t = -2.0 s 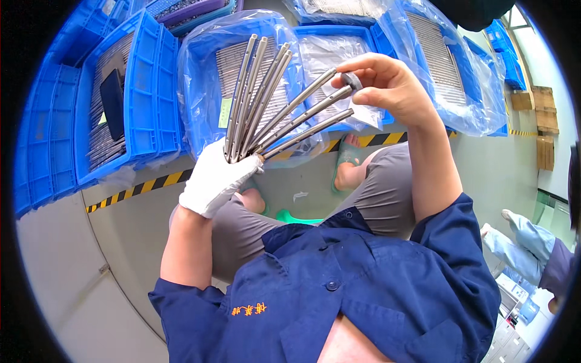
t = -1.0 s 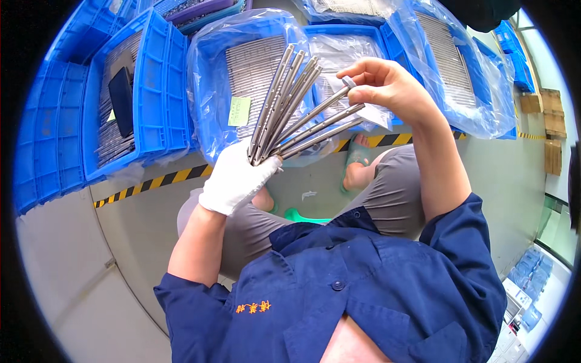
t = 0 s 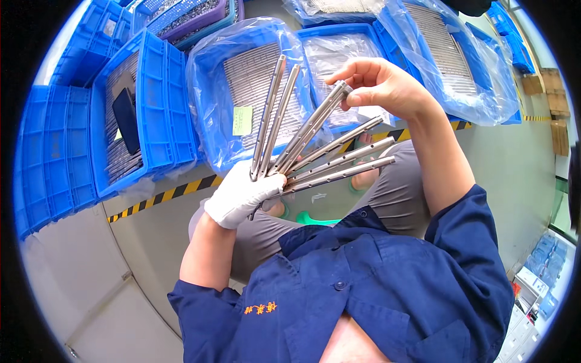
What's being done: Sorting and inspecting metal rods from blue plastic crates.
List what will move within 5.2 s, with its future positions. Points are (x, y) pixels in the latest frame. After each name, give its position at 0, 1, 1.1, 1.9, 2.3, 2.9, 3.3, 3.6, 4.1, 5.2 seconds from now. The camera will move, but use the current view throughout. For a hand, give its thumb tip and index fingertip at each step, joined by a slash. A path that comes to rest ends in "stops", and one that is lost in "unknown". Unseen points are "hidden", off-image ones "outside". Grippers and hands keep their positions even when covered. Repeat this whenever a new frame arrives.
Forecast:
bundle of steel rods: (301, 138) (297, 141) (297, 141) (315, 167) (314, 169) (322, 173) (311, 163) (238, 93) (253, 72) (254, 70)
round metal ring gauge: (346, 90) (354, 83) (353, 84) (347, 83) (345, 91) (349, 93) (399, 31) (412, 34) (410, 53) (390, 59)
left hand: (285, 177)/(289, 165) (293, 179)/(295, 162) (294, 180)/(296, 165) (309, 202)/(311, 191) (308, 200)/(310, 192) (317, 205)/(316, 195) (310, 196)/(313, 179) (229, 118)/(230, 99) (243, 85)/(250, 75) (259, 76)/(256, 72)
right hand: (347, 101)/(327, 79) (360, 96)/(340, 72) (360, 98)/(341, 74) (355, 98)/(333, 79) (351, 100)/(336, 81) (356, 106)/(337, 84) (403, 34)/(387, 22) (416, 38)/(400, 19) (420, 56)/(405, 39) (397, 60)/(386, 47)

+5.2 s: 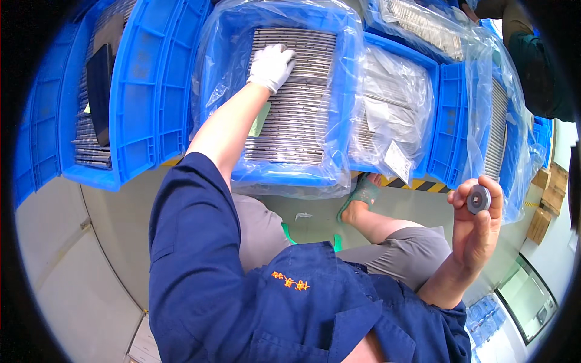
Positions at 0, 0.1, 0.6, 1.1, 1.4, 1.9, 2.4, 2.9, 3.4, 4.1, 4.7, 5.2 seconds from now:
round metal ring gauge: (478, 199) (478, 199) (471, 203) (468, 212) (460, 213) (453, 210) (452, 218) (448, 217) (449, 216) (431, 217) (413, 213) (409, 214)
green paper note: (260, 120) (260, 120) (260, 120) (259, 110) (243, 74) (235, 48) (241, 46) (243, 52) (243, 52) (244, 49) (245, 48) (246, 44)
left hand: (294, 63)/(292, 57) (296, 73)/(295, 65) (290, 83)/(293, 78) (260, 120)/(245, 92) (245, 81)/(244, 58) (236, 53)/(232, 46) (237, 54)/(236, 47) (238, 21)/(232, 4) (234, 6)/(220, 3) (314, 34)/(314, 14) (253, 61)/(240, 50) (254, 56)/(243, 42)
right hand: (485, 218)/(480, 173) (485, 218)/(480, 174) (477, 224)/(472, 177) (475, 236)/(467, 183) (468, 236)/(462, 183) (454, 232)/(454, 182) (453, 244)/(450, 191) (448, 244)/(446, 191) (448, 243)/(446, 194) (425, 237)/(430, 195) (404, 229)/(411, 193) (399, 229)/(407, 194)

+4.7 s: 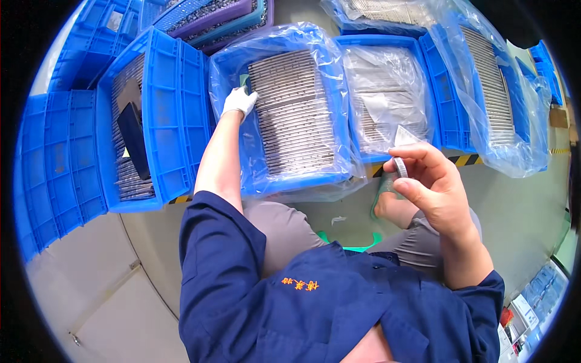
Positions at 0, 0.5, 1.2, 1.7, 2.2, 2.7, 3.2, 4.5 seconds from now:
round metal ring gauge: (400, 170) (397, 172) hidden hidden (479, 310) (496, 248) (500, 230) (503, 232)
left hand: (255, 92)/(243, 85) (255, 88)/(243, 78) (243, 167)/(230, 129) (295, 219)/(290, 170) (445, 182)/(449, 142) (481, 98)/(484, 77) (468, 94)/(473, 72) (471, 90)/(468, 76)

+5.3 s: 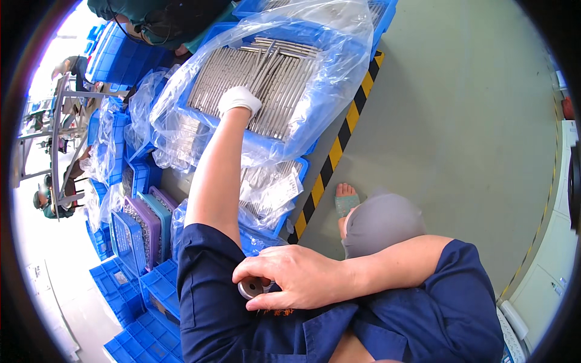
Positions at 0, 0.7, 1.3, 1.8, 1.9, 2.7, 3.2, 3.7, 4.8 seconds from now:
round metal ring gauge: (251, 287) (237, 278) (198, 299) (251, 353) (225, 350) hidden hidden hidden hidden
bundle of steel rods: (260, 75) (222, 97) (259, 321) outside outside (282, 352) (277, 359) (266, 351) (250, 346)
left hand: (251, 101)/(243, 97) (228, 128)/(220, 125) (293, 325)/(288, 313) (312, 350)/(316, 334) (307, 352)/(311, 342) (308, 346)/(314, 333) (258, 336)/(271, 320) (248, 331)/(249, 325) (285, 336)/(286, 327)
right hand: (252, 305)/(242, 279) (239, 297)/(226, 274) (200, 305)/(198, 295) (248, 357)/(250, 349) (226, 352)/(225, 346) (273, 340)/(280, 335) (267, 352)/(267, 355) (293, 326)/(272, 328) (249, 345)/(249, 331)

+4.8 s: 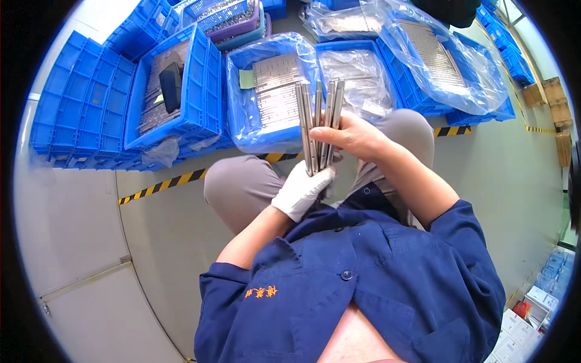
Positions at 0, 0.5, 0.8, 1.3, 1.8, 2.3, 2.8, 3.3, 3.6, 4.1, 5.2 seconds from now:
bundle of steel rods: (319, 132) (276, 77) (279, 82) (284, 85) (314, 90) (323, 95) (330, 96) (295, 88) (274, 87) (291, 106) (325, 166)
single steel rod: hidden (311, 50) (308, 46) (339, 37) (317, 67) (304, 61) (315, 50) (339, 35) (285, 101) hidden hidden
left hand: (334, 171)/(336, 167) (291, 101)/(296, 106) (292, 103)/(296, 109) (295, 100)/(293, 102) (303, 102)/(319, 121) (297, 117)/(306, 153) (310, 116)/(317, 141) (308, 112)/(317, 106) (284, 88)/(301, 92) (305, 107)/(310, 105) (339, 189)/(349, 177)
right hand: (311, 133)/(304, 131) (293, 58)/(290, 63) (311, 43)/(308, 48) (336, 38)/(338, 29) (305, 57)/(298, 61) (315, 46)/(297, 58) (328, 23)/(311, 36) (335, 24)/(335, 27) (286, 122)/(277, 119) (323, 169)/(308, 138) (282, 123)/(284, 147)

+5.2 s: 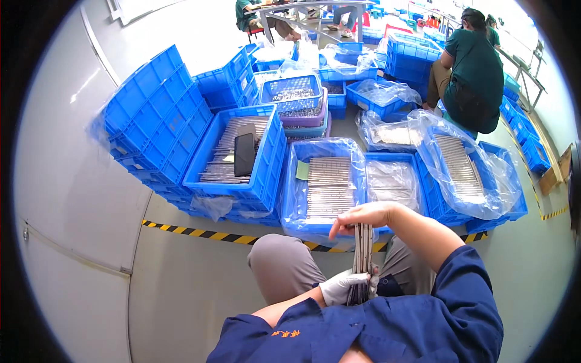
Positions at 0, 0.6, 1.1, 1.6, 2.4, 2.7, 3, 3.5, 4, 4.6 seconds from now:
bundle of steel rods: (362, 259) (359, 246) (365, 219) (355, 178) (331, 176) (330, 177) (332, 177) (334, 178) (338, 183) (343, 186)
left hand: (370, 277)/(378, 270) (371, 250)/(373, 252) (334, 229)/(354, 231) (365, 206)/(368, 203) (334, 195)/(335, 204) (333, 196)/(332, 206) (336, 197)/(335, 206) (331, 200)/(330, 204) (332, 206)/(331, 208) (335, 209)/(335, 213)
right hand: (338, 218)/(333, 238) (353, 219)/(346, 228) (358, 202)/(358, 200) (354, 161)/(346, 165) (364, 202)/(354, 201) (377, 155)/(369, 147) (373, 157)/(367, 147) (387, 158)/(379, 145) (384, 170)/(377, 156) (383, 162)/(375, 154)

